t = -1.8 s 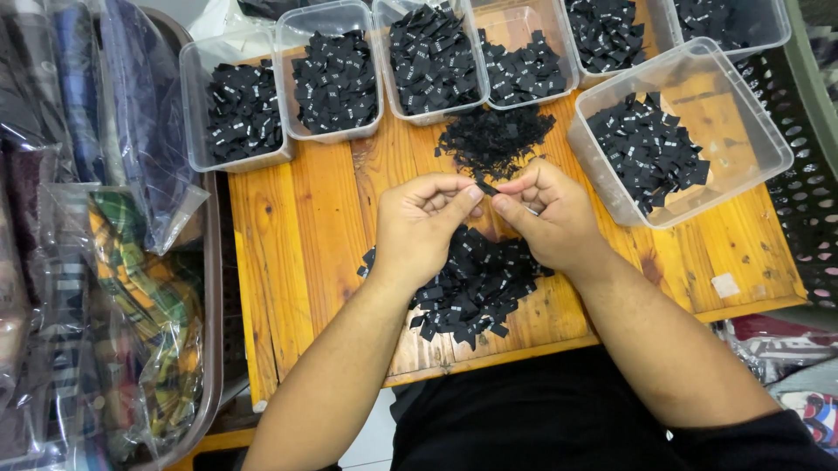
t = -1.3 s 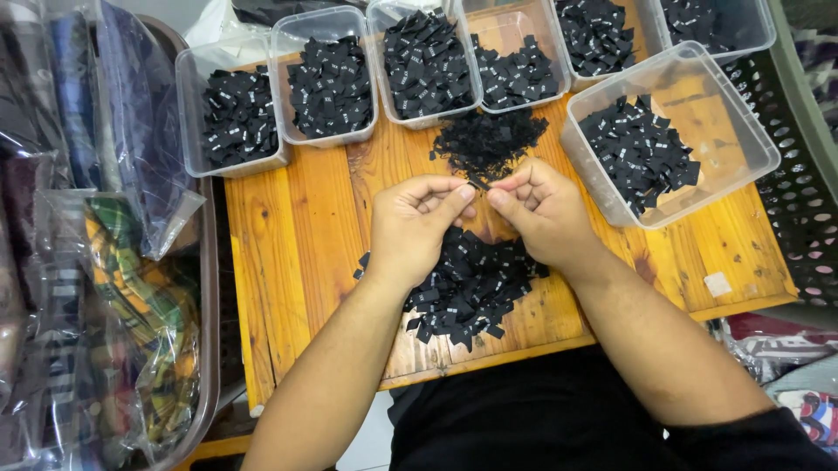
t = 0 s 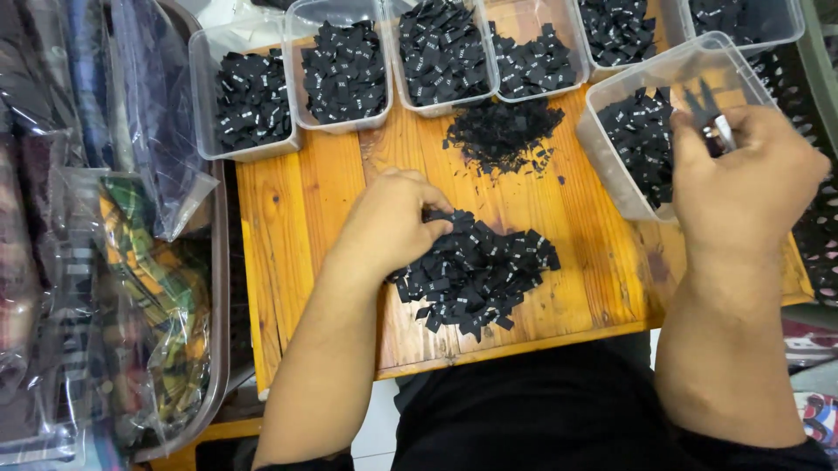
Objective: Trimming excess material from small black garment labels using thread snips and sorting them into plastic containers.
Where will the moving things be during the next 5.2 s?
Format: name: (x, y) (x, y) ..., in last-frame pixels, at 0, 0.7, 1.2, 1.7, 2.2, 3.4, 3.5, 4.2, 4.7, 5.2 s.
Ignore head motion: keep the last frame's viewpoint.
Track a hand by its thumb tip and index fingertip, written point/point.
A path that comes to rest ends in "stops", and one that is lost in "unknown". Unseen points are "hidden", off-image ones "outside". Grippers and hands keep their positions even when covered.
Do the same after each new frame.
black thread snips: (711, 120) (540, 187) (528, 190) (542, 179) (540, 183) (509, 182) (508, 184) (520, 195) (520, 194) (513, 183)
small black garment label: hidden (474, 193) (483, 192) (494, 185) (497, 185) (489, 178) stops
left hand: (451, 226)/(451, 212) (463, 206)/(468, 199) (481, 179)/(490, 190) (489, 200)/(485, 176) (497, 199)/(498, 174) (482, 183)/(485, 174) stops
right hand: (684, 107)/(709, 114) (511, 187)/(509, 175) (496, 196)/(493, 183) (515, 183)/(510, 173) (498, 186)/(498, 181) (522, 191)/(515, 177) (521, 195)/(514, 181) (512, 196)/(508, 183) (511, 193)/(506, 181) (514, 187)/(508, 178)

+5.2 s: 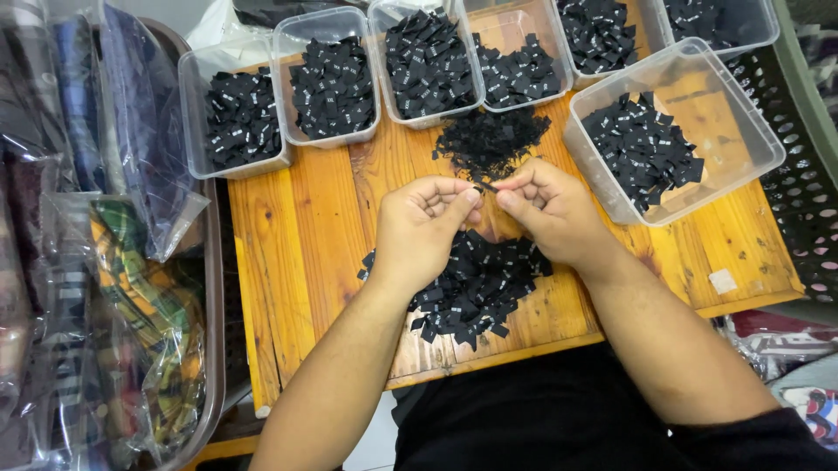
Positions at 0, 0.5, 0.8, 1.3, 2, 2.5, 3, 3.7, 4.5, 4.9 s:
black thread snips: (501, 191) (516, 175) (517, 170) (519, 192) (539, 180) hidden hidden (507, 187) (511, 188) (502, 192)
left hand: (472, 194)/(476, 189) (466, 196)/(471, 169) (467, 192)/(466, 181) (474, 191)/(468, 187) (448, 183)/(444, 172) (624, 439)/(710, 412) (493, 253)/(501, 232) (391, 239)/(401, 212) (459, 200)/(460, 177) (464, 202)/(460, 181)
right hand: (502, 195)/(496, 187) (520, 181)/(510, 166) (527, 175)/(515, 161) (487, 206)/(486, 192) (510, 192)/(511, 188) outside/(813, 12) unknown

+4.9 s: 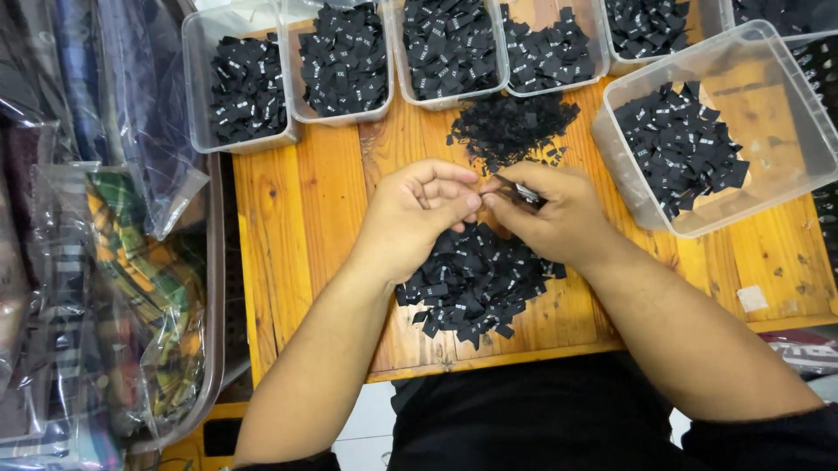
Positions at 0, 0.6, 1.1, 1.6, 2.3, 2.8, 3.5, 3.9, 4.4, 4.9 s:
black thread snips: (520, 191) (539, 175) (536, 181) (502, 177) (494, 189) (496, 188) (497, 183) (502, 172) (498, 170) (509, 162)
small black garment label: (478, 195) (479, 185) (488, 187) (473, 175) (472, 177) (473, 177) (475, 171) (482, 166) stops
left hand: (477, 200)/(475, 175) (476, 192)/(466, 162) (484, 195)/(483, 178) (464, 178)/(467, 169) (467, 182)/(468, 174) (468, 183)/(469, 174) (471, 178)/(475, 172) (473, 167)/(475, 163) stops
right hand: (482, 196)/(479, 190) (508, 177)/(500, 163) (500, 189)/(498, 179) (512, 185)/(500, 161) (500, 194)/(493, 177) (499, 194)/(493, 176) (500, 188)/(494, 175) (499, 177)/(493, 167) (497, 171)/(492, 171) (515, 167)/(505, 165)

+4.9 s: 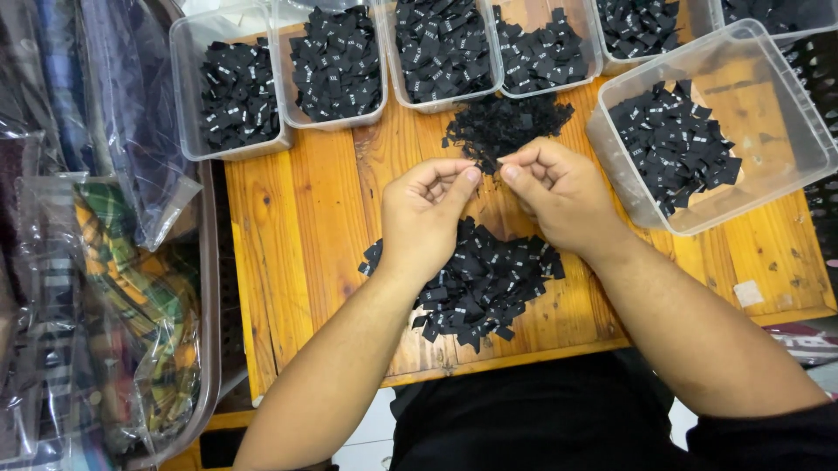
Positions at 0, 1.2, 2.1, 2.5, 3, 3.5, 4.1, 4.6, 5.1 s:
black thread snips: (505, 164) (514, 155) (509, 159) (508, 164) (524, 179) (527, 181) (506, 177) (503, 190) (505, 191)
small black garment label: (479, 166) (480, 171) (470, 170) (472, 174) (486, 179) (490, 184) (470, 172) stops
left hand: (472, 172)/(473, 164) (474, 176)/(475, 164) (463, 178)/(459, 166) (450, 174)/(463, 164) (480, 187)/(473, 175) (487, 190)/(478, 177) (469, 178)/(470, 170) stops
right hand: (511, 169)/(501, 166) (520, 159)/(513, 145) (520, 160)/(506, 149) (512, 174)/(500, 157) (494, 182)/(491, 172) (499, 182)/(496, 178) (508, 179)/(490, 184) (486, 193)/(482, 185) (494, 186)/(485, 185)

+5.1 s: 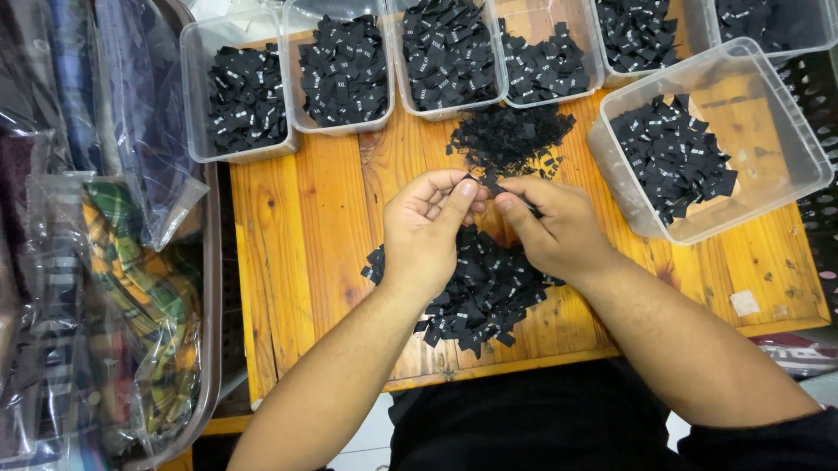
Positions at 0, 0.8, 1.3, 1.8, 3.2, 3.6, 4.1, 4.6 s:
black thread snips: (511, 198) (508, 196) (512, 197) (511, 200) (514, 181) (505, 196) stops
right hand: (500, 192)/(491, 191) (495, 195)/(488, 192) (499, 194)/(490, 191) (500, 201)/(494, 197) (518, 180)/(497, 181) (491, 193)/(484, 191) (494, 194)/(488, 194) (497, 198)/(490, 193)

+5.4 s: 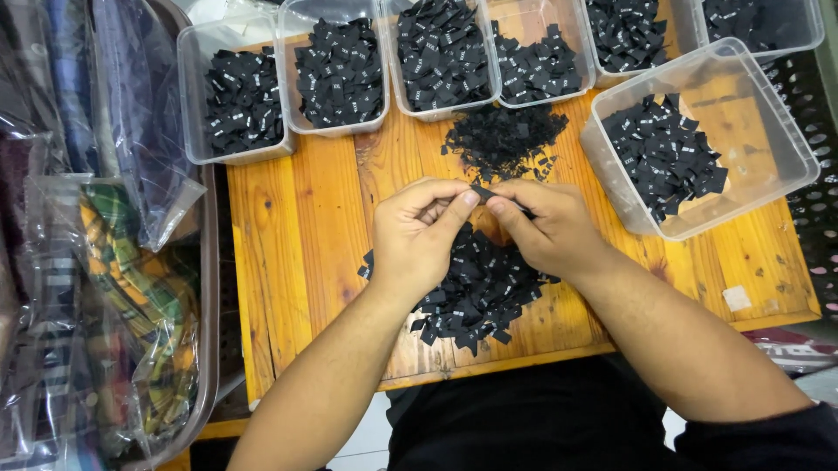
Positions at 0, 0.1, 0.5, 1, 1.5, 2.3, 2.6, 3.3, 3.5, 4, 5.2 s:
black thread snips: (498, 199) (498, 198) (529, 190) (557, 182) (711, 154) (550, 197) (545, 205) (534, 209) (536, 208) (536, 205) (516, 216)
small black garment label: (475, 190) (476, 189) (480, 199) (506, 189) hidden hidden hidden hidden hidden hidden hidden
small black garment label: hidden hidden hidden hidden hidden (491, 241) (492, 224) (494, 218) (499, 219) (498, 213) (488, 205)
left hand: (472, 193)/(475, 187) (472, 194)/(475, 188) (479, 205)/(476, 173) (471, 194)/(472, 175) (434, 219)/(452, 207) (481, 243)/(488, 233) (486, 222)/(487, 213) (497, 223)/(500, 204) (493, 222)/(492, 206) (494, 215)/(498, 206) (489, 210)/(491, 201)
right hand: (489, 199)/(482, 201) (491, 196)/(484, 198) (499, 192)/(495, 182) (533, 183)/(527, 182) (698, 158)/(707, 138) (527, 200)/(519, 182) (515, 211)/(506, 200) (501, 219)/(499, 212) (504, 217)/(502, 210) (512, 210)/(503, 195) (501, 212)/(496, 227)

